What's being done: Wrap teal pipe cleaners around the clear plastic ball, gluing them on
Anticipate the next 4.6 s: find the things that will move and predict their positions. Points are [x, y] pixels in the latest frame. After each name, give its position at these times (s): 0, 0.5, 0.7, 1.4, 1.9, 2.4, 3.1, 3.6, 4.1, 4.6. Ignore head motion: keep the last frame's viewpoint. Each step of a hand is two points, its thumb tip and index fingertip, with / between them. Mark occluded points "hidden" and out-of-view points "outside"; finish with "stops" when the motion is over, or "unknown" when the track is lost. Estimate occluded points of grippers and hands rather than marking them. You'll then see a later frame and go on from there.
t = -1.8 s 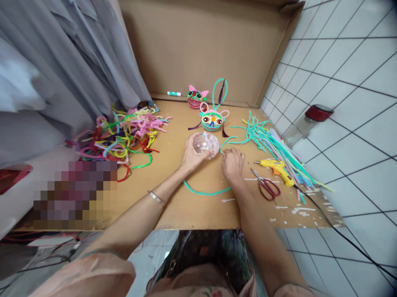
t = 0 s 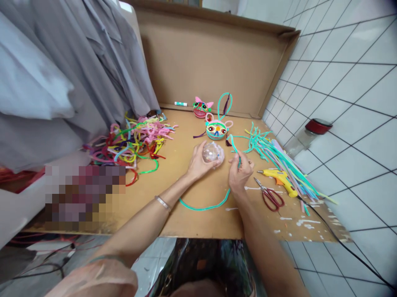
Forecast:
clear plastic ball: [213, 154] [211, 146] [212, 147] [206, 146] stops
long teal pipe cleaner: [212, 208] [213, 203] [213, 204] [209, 236] [209, 247] [213, 257] [212, 258] [212, 256] [213, 258] [210, 263]
left hand: [219, 162]/[208, 140] [218, 156]/[207, 137] [219, 156]/[209, 136] [210, 142]/[213, 142] [215, 151]/[214, 158] [219, 156]/[215, 167] [219, 158]/[215, 170] [219, 163]/[221, 171] [222, 165]/[226, 171] [223, 168]/[229, 171]
right hand: [237, 154]/[234, 151] [238, 156]/[235, 151] [239, 156]/[236, 150] [216, 189]/[208, 190] [220, 151]/[214, 156] [217, 155]/[217, 154] [216, 155]/[218, 157] [220, 153]/[223, 156] [222, 153]/[226, 158] [235, 146]/[233, 157]

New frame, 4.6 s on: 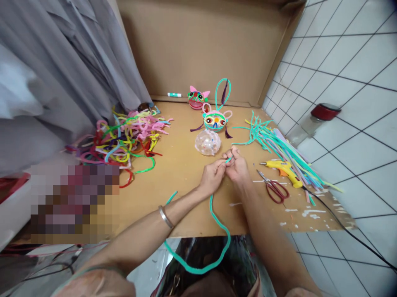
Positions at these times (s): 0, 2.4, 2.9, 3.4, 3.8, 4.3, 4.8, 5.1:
long teal pipe cleaner: [217, 262] [218, 254] [219, 251] [226, 238] [225, 237] [224, 237] [225, 235] [224, 230]
left hand: [225, 163]/[231, 166] [223, 162]/[228, 167] [224, 161]/[226, 171] [218, 151]/[219, 155] [215, 150]/[216, 153] [208, 143]/[208, 153] [216, 152]/[215, 152] [213, 147]/[212, 152]

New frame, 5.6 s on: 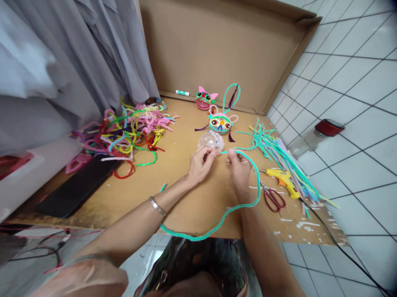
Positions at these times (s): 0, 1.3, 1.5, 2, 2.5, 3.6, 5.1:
long teal pipe cleaner: [222, 221] [221, 221] [220, 225] [219, 230] [221, 234] [212, 262] [212, 265]
left hand: [216, 153]/[216, 158] [215, 154]/[214, 160] [216, 153]/[216, 157] [217, 150]/[214, 155] [216, 149]/[211, 154] [222, 159]/[217, 163] [221, 165]/[220, 167]

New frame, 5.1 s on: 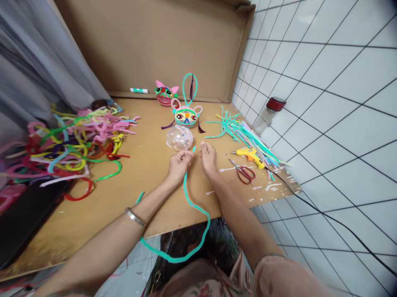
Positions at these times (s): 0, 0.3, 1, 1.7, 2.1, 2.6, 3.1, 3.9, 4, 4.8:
yellow hot glue gun: [250, 155] [250, 155] [247, 153] [234, 131] [239, 144] [237, 147] stops
left hand: [192, 156]/[192, 158] [190, 155]/[189, 157] [197, 156]/[196, 157] [197, 155]/[194, 155] [198, 156]/[196, 156] [198, 157]/[196, 157] [201, 157]/[199, 159] [200, 153]/[199, 154] [200, 153]/[199, 155] [203, 153]/[200, 160]

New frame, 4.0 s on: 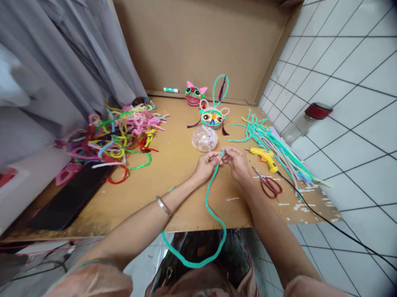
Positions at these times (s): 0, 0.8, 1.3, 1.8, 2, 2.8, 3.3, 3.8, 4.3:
long teal pipe cleaner: [216, 253] [218, 261] [220, 264] [218, 260] [217, 260] [217, 252] [217, 255] stops
right hand: [224, 149]/[221, 151] [223, 153]/[227, 154] [228, 137]/[233, 146] [219, 149]/[221, 150] [219, 148]/[221, 152] stops

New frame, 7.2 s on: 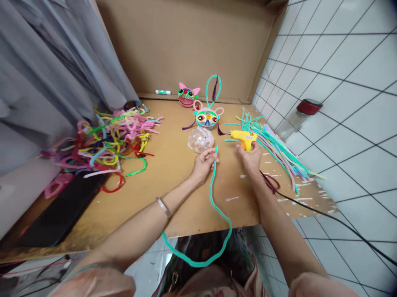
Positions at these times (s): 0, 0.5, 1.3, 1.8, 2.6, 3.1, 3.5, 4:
long teal pipe cleaner: [220, 253] [219, 250] [221, 249] [221, 248] [222, 247] [221, 249] [229, 221] [222, 245]
yellow hot glue gun: [245, 138] [239, 141] stops
right hand: [238, 142]/[246, 142] [235, 149]/[242, 150] [235, 151]/[241, 151] [234, 153]/[240, 153] stops

